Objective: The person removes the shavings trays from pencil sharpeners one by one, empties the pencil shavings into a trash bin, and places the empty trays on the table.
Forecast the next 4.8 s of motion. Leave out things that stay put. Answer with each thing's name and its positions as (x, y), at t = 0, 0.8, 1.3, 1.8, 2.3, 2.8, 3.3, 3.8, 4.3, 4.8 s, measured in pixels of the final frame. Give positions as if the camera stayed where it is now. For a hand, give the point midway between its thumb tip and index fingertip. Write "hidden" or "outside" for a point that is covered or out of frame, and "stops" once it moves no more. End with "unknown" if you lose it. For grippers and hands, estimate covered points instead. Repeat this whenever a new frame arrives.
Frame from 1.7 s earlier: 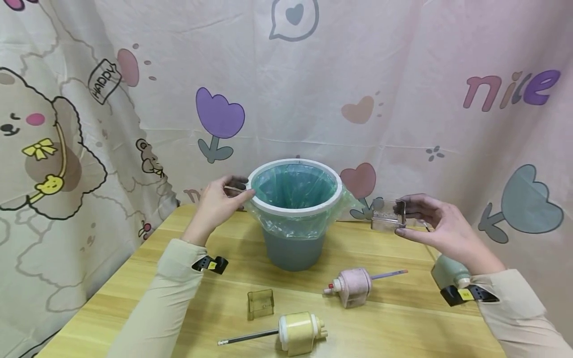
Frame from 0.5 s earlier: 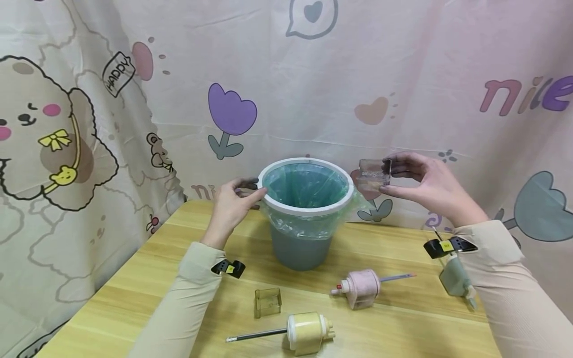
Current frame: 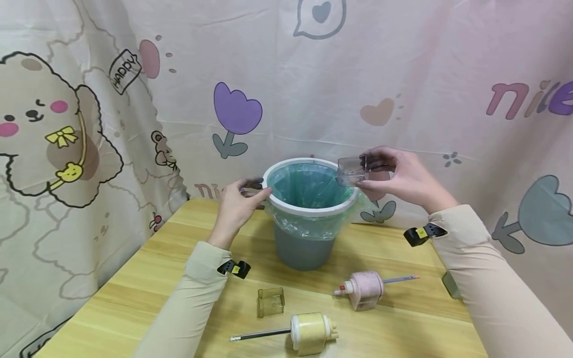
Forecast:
clear pinkish shavings tray: (352, 171) (330, 173) (325, 176) (322, 180) (325, 181) (326, 183) (328, 183) (330, 184) (332, 186) (341, 183)
right hand: (356, 171) (330, 173) (324, 175) (318, 180) (316, 183) (316, 185) (317, 184) (320, 182) (324, 187) (338, 183)

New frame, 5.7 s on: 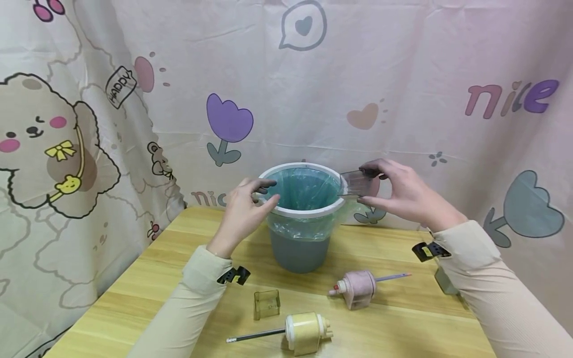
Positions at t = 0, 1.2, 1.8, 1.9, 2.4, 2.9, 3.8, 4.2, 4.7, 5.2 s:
clear pinkish shavings tray: (356, 184) (393, 217) (401, 241) (402, 244) (403, 273) (401, 294) (394, 304) stops
left hand: (271, 191) (330, 231) (344, 256) (345, 258) (346, 265) (345, 266) (343, 269) (343, 270) (346, 270) (348, 271)
right hand: (358, 186) (397, 218) (406, 242) (406, 247) (406, 278) (404, 299) (397, 307) stops

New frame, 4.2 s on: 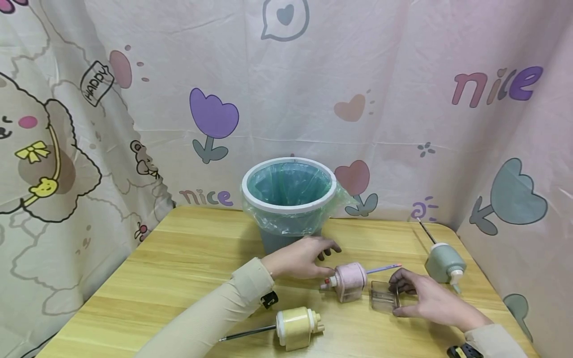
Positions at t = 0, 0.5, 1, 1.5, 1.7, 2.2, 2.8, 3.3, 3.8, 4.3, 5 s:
green pencil sharpener with pencil: (445, 264) (445, 264) (445, 264) (445, 264) (445, 264) (445, 264) (445, 264) (445, 263) (445, 264) (442, 265) (434, 255)
left hand: (333, 265) (335, 265) (338, 265) (340, 266) (340, 265) (340, 264) (339, 264) (340, 263) (341, 262) stops
right hand: (388, 302) (387, 305) (388, 302) (392, 295) (396, 285) (419, 264) (441, 254) (444, 253) (447, 258) (444, 256) (435, 247)

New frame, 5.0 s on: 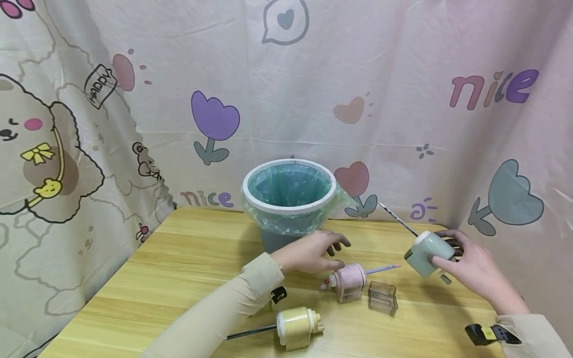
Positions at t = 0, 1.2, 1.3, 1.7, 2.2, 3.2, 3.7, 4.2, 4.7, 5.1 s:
green pencil sharpener with pencil: (430, 254) (399, 261) (396, 263) (387, 265) (379, 270) (369, 269) (368, 268) (374, 267) (382, 262) (391, 260)
clear gray-green shavings tray: (412, 259) (375, 266) (371, 268) (364, 274) (355, 278) (348, 281) (344, 280) (344, 273) (340, 264) (334, 262)
left hand: (343, 259) (366, 264) (366, 266) (366, 271) (357, 276) (347, 277) (344, 277) (337, 273) (328, 269) (320, 267)
right hand: (434, 247) (396, 258) (392, 260) (379, 265) (370, 268) (362, 269) (361, 269) (366, 267) (374, 262) (385, 259)

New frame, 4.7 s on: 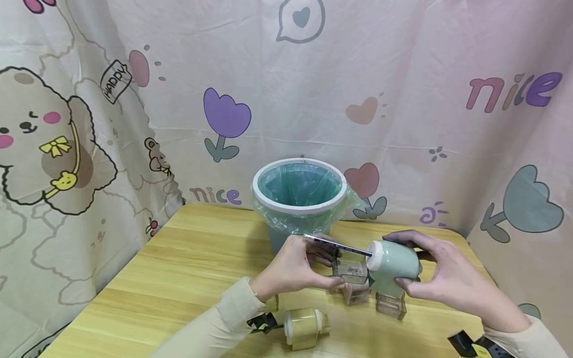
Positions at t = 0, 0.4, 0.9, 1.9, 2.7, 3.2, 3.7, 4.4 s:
green pencil sharpener with pencil: (394, 266) (404, 269) hidden (440, 259) (436, 260) (438, 262) (440, 265) (443, 268)
clear gray-green shavings tray: (350, 266) (344, 264) (338, 262) (332, 258) (319, 248) (313, 247) (308, 240) (292, 222)
left hand: (337, 270) (330, 268) (324, 266) (317, 261) (302, 254) (297, 251) (292, 244) (276, 226)
right hand: (385, 265) (396, 262) (415, 255) (438, 253) (438, 256) (441, 262) (441, 264) (435, 245)

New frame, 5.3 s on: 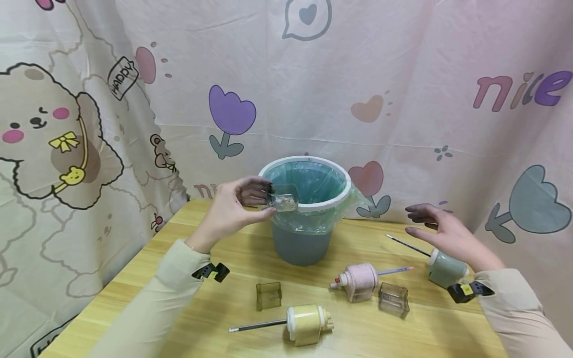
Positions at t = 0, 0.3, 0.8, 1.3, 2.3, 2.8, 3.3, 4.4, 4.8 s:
clear gray-green shavings tray: (284, 198) (281, 191) (280, 184) (279, 180) (285, 177) (288, 177) (290, 177) (296, 182) (300, 186)
left hand: (267, 199) (266, 193) (265, 185) (267, 182) (274, 178) (278, 178) (282, 178) (297, 175) (299, 182)
right hand: (405, 220) (389, 211) (362, 194) (347, 185) (342, 184) stops

